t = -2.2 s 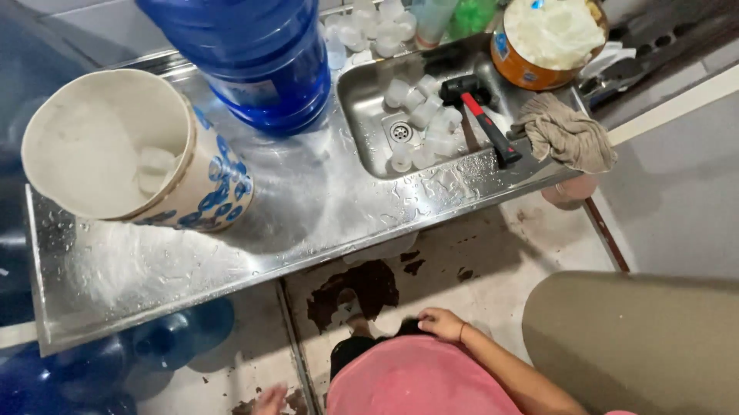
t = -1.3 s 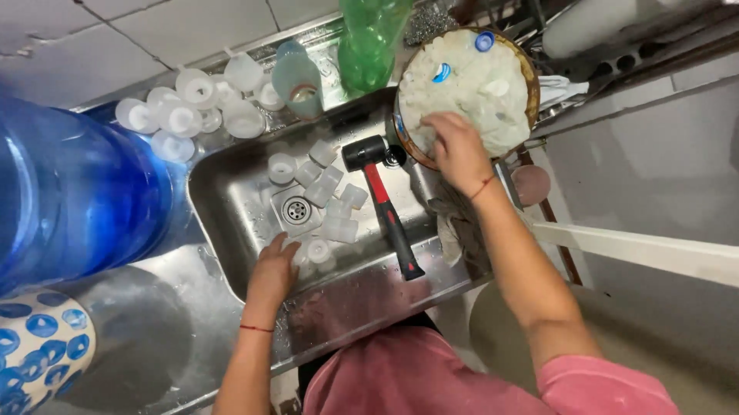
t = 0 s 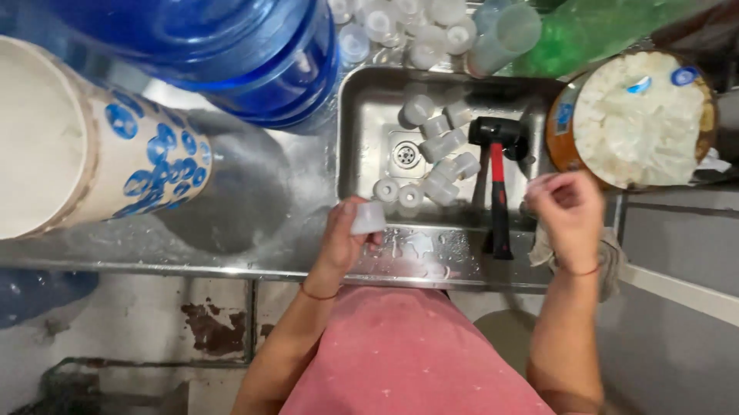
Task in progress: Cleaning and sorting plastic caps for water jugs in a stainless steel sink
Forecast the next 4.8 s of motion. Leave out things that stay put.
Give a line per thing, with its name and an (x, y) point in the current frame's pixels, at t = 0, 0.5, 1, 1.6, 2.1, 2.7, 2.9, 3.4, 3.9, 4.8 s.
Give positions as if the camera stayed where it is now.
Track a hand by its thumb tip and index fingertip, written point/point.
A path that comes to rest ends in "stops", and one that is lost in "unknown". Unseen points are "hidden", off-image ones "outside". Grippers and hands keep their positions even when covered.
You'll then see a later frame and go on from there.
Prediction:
translucent white jug cap: (367, 218) (357, 232) (308, 259) outside hidden hidden hidden hidden hidden hidden
translucent white jug cap: (387, 190) (387, 190) (387, 190) (387, 190) (385, 192) (379, 185) (378, 193) (373, 220) (376, 234) (346, 250)
small white cap plug: (535, 188) (370, 247) hidden hidden hidden hidden hidden hidden hidden hidden
left hand: (351, 206)/(371, 210) (349, 212)/(359, 237) (309, 255)/(310, 262) outside (378, 204)/(383, 193) (402, 191)/(392, 181) (395, 189)/(392, 184) (373, 221)/(378, 218) (363, 218)/(387, 220) (341, 233)/(347, 245)
right hand: (529, 186)/(544, 189) (354, 250)/(379, 237) (303, 270)/(311, 240) (376, 273)/(384, 248) (461, 282)/(467, 264) (596, 205)/(599, 194) (613, 145)/(613, 135) (613, 134)/(614, 130) (617, 142)/(620, 139) (326, 269)/(351, 252)

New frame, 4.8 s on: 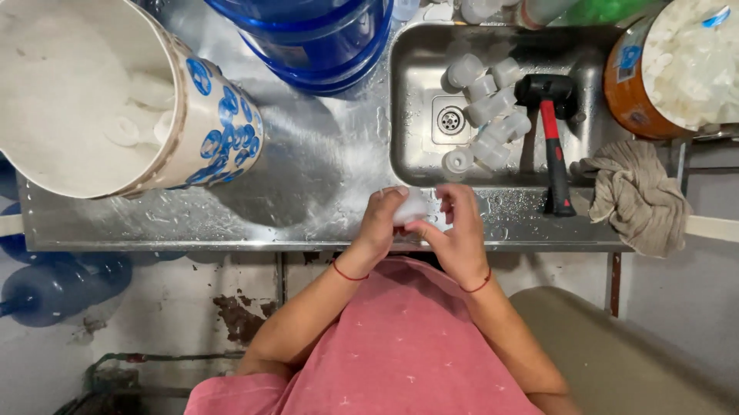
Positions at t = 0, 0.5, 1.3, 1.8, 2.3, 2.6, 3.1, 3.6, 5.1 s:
translucent white jug cap: (412, 207) (348, 214) (139, 106) hidden hidden hidden hidden hidden hidden
translucent white jug cap: (465, 70) (465, 70) (465, 70) (463, 62) (459, 167) (480, 175) (473, 179) (450, 179) hidden
left hand: (408, 189)/(413, 202) (372, 233)/(345, 211) (348, 125)/(344, 110) (458, 81)/(458, 75) (458, 175)/(446, 183) (477, 184)/(469, 186) (463, 170)/(475, 182) (459, 164)/(459, 183) (452, 152)/(455, 138)
right hand: (406, 220)/(432, 200) (371, 223)/(389, 164) (487, 239)/(482, 224) (608, 227)/(603, 213) (673, 93)/(651, 80) (662, 97)/(660, 84) (625, 140)/(641, 125) (462, 191)/(474, 150) (554, 235)/(551, 220)

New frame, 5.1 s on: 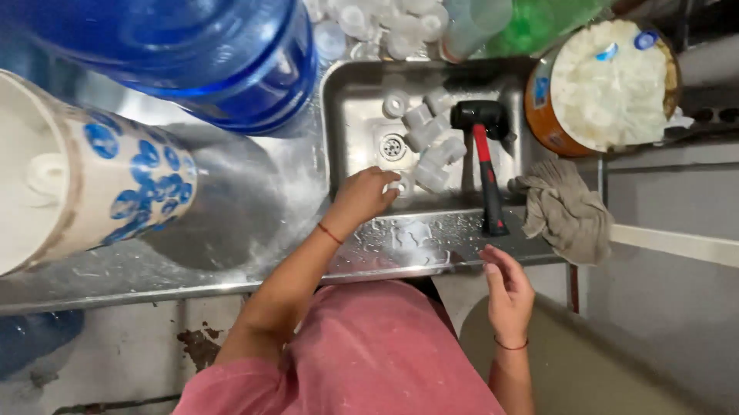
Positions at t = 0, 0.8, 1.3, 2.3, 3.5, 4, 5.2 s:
translucent white jug cap: (398, 184) (386, 212) (415, 214) (339, 236) hidden hidden hidden
translucent white jug cap: (395, 105) (395, 105) (395, 105) (395, 105) (395, 105) (395, 101) (406, 193)
left hand: (394, 191)/(397, 176) (426, 200)/(412, 197) (427, 186)/(435, 204) (310, 235)/(321, 247) (386, 195)/(388, 169) (400, 113)/(390, 114) (407, 185)/(410, 193)
right hand: (492, 267)/(490, 251) (577, 105)/(581, 93) (521, 186)/(535, 178) (301, 274)/(300, 242) (452, 272)/(446, 259) (570, 217)/(568, 204) (429, 208)/(428, 197)

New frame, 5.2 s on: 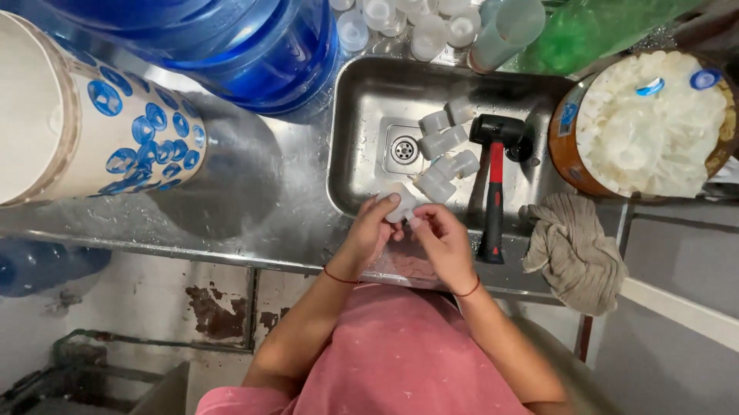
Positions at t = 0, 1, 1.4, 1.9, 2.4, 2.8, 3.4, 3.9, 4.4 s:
translucent white jug cap: (398, 203) (253, 211) (51, 219) hidden hidden hidden hidden hidden hidden
translucent white jug cap: (433, 145) (433, 145) (433, 145) (433, 145) (431, 142) (413, 152) (420, 207) (358, 196) (285, 210)
left hand: (399, 195)/(403, 203) (269, 211)/(276, 228) (83, 231)/(27, 193) outside (441, 154)/(420, 137) (435, 157)/(414, 138) (441, 216)/(415, 201) (343, 200)/(342, 209) (266, 201)/(280, 212)
right hand: (415, 223)/(417, 211) (248, 227)/(242, 206) (238, 232)/(243, 194) (410, 272)/(415, 258) (507, 305)/(513, 293) (609, 151)/(610, 139) (586, 141)/(584, 126) (369, 234)/(372, 227) (239, 234)/(241, 192)

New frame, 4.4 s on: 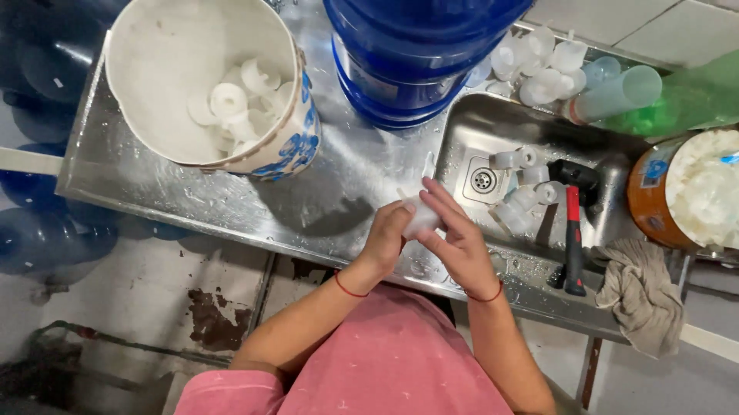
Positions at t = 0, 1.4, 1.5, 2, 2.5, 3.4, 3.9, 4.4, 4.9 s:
translucent white jug cap: (503, 160) (503, 160) (503, 160) (503, 166) (479, 235) (457, 235) (404, 236) (255, 158) hidden
left hand: (409, 205)/(418, 217) (472, 216)/(474, 203) (489, 203)/(494, 186) (513, 175)/(513, 152) (513, 247)/(488, 212) (457, 221)/(461, 239) (403, 226)/(399, 236) (280, 176)/(209, 150) (412, 148)/(400, 130)
right hand: (417, 230)/(425, 192) (517, 289)/(512, 277) (539, 301)/(536, 289) (689, 257)/(687, 247) (696, 145)/(713, 135) (468, 250)/(492, 242) (398, 242)/(408, 208) (465, 257)/(477, 227) (539, 280)/(545, 260)

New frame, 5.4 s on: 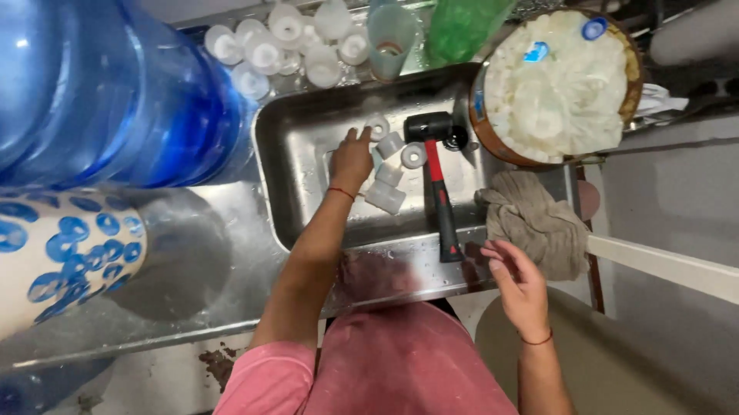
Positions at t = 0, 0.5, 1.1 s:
translucent white jug cap: (376, 128) (381, 175) (419, 210)
left hand: (364, 152)/(367, 132) (384, 191)/(373, 178) (412, 229)/(416, 221)
right hand: (492, 261)/(495, 240) (477, 185)/(470, 165) (442, 217)/(435, 185)

